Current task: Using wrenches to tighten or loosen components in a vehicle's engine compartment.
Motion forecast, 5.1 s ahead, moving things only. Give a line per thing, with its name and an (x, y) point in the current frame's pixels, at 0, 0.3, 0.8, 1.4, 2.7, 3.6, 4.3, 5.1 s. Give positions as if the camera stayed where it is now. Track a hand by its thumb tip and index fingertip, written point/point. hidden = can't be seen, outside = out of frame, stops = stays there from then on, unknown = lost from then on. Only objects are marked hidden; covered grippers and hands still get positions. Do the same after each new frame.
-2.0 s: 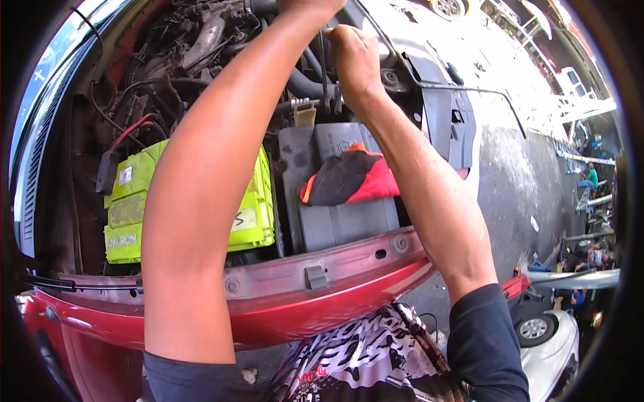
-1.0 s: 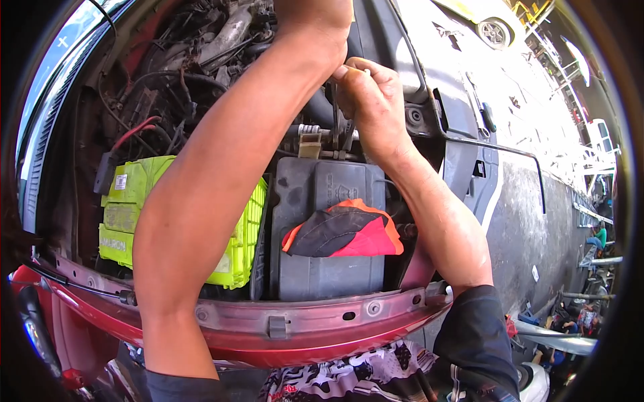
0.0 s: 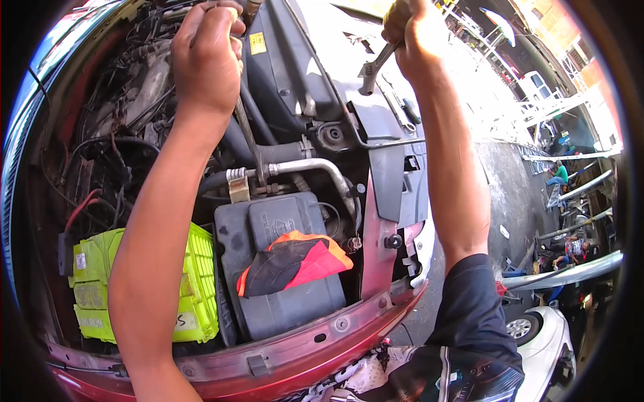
large open-end wrench: (243, 116) (241, 111) (240, 126) (249, 130) (207, 130) (222, 133) (215, 130) (223, 128)
smaller open-end wrench: (383, 56) (413, 90) (388, 90) (399, 102) stops
left hand: (221, 11)/(237, 7) (219, 14)/(236, 11) (222, 4)/(233, 17) outside/(241, 10) (93, 50)/(139, 19) (139, 49)/(173, 29) (136, 47)/(170, 26) (151, 47)/(185, 30)
right hand: outside/(414, 16) outside/(408, 19) (345, 20)/(348, 30) (285, 165)/(297, 160) (277, 171)/(285, 165) (283, 164)/(284, 162) (281, 171)/(282, 163) (284, 172)/(284, 161)

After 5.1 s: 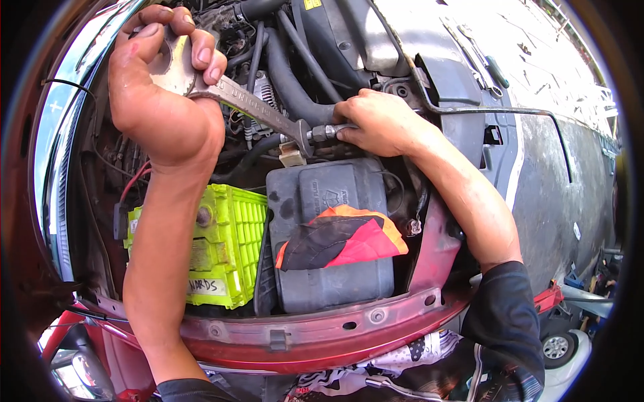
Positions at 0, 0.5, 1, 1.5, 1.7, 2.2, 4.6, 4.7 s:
large open-end wrench: (240, 99) (236, 99) (241, 98) (237, 100) (241, 98) (203, 83) hidden hidden
left hand: (132, 46)/(166, 13) (146, 41)/(174, 12) (148, 40)/(177, 10) (149, 42)/(176, 13) (153, 43)/(181, 13) (61, 67)/(89, 17) (123, 253)/(120, 249) (122, 251)/(119, 246)
right hand: (346, 135)/(346, 123) (346, 136)/(346, 122) (347, 136)/(347, 122) (347, 136)/(347, 122) (346, 134)/(345, 122) (339, 135)/(343, 124) (283, 177)/(258, 163) (273, 236)/(249, 222)

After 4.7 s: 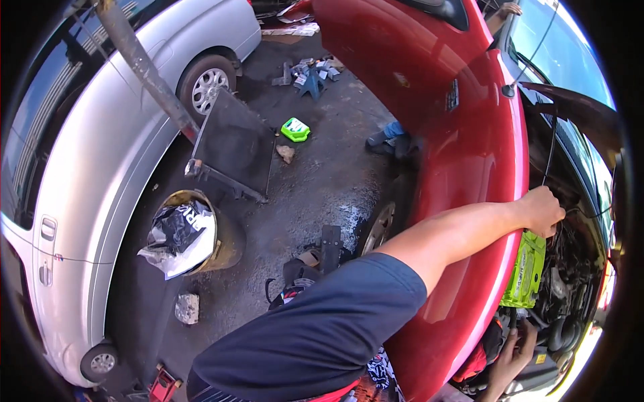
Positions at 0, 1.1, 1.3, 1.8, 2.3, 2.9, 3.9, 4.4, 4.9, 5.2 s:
left hand: (549, 227)/(548, 218) (198, 296)/(198, 299) (203, 284)/(205, 283) (222, 326)/(227, 327) (240, 332)/(242, 330) (237, 290)/(241, 291) (223, 190)/(224, 192) (253, 125)/(254, 127) (253, 131)/(254, 132) (247, 90)/(248, 93)
right hand: (518, 333)/(524, 323) (507, 281)/(518, 280) (392, 283)/(394, 279) (347, 241)/(347, 243) (311, 219)/(311, 220) (328, 206)/(327, 206) (357, 184)/(352, 184) (359, 109)/(357, 110) (358, 142)/(358, 143) (342, 106)/(343, 106)

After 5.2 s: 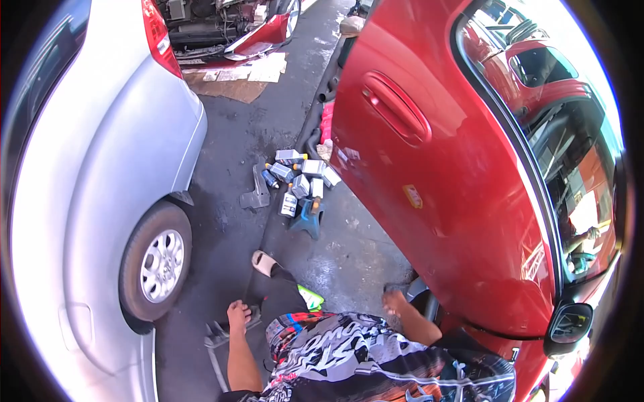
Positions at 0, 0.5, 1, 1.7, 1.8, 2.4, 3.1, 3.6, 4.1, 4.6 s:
left hand: (237, 309)/(239, 307) (193, 258)/(195, 257) (188, 255)/(190, 258) (190, 158)/(191, 162) (196, 131)/(196, 134) (201, 97)/(201, 100) (209, 65)/(210, 68) (205, 72)/(207, 75) (204, 74)/(206, 79) (206, 79)/(209, 83)
right hand: (377, 303)/(376, 300) (322, 244)/(325, 243) (302, 192)/(303, 196) (297, 197)/(298, 202) (278, 182)/(280, 189) (258, 140)/(259, 146) (287, 66)/(290, 70) (258, 104)/(257, 110) (266, 73)/(272, 78) (278, 65)/(279, 65)

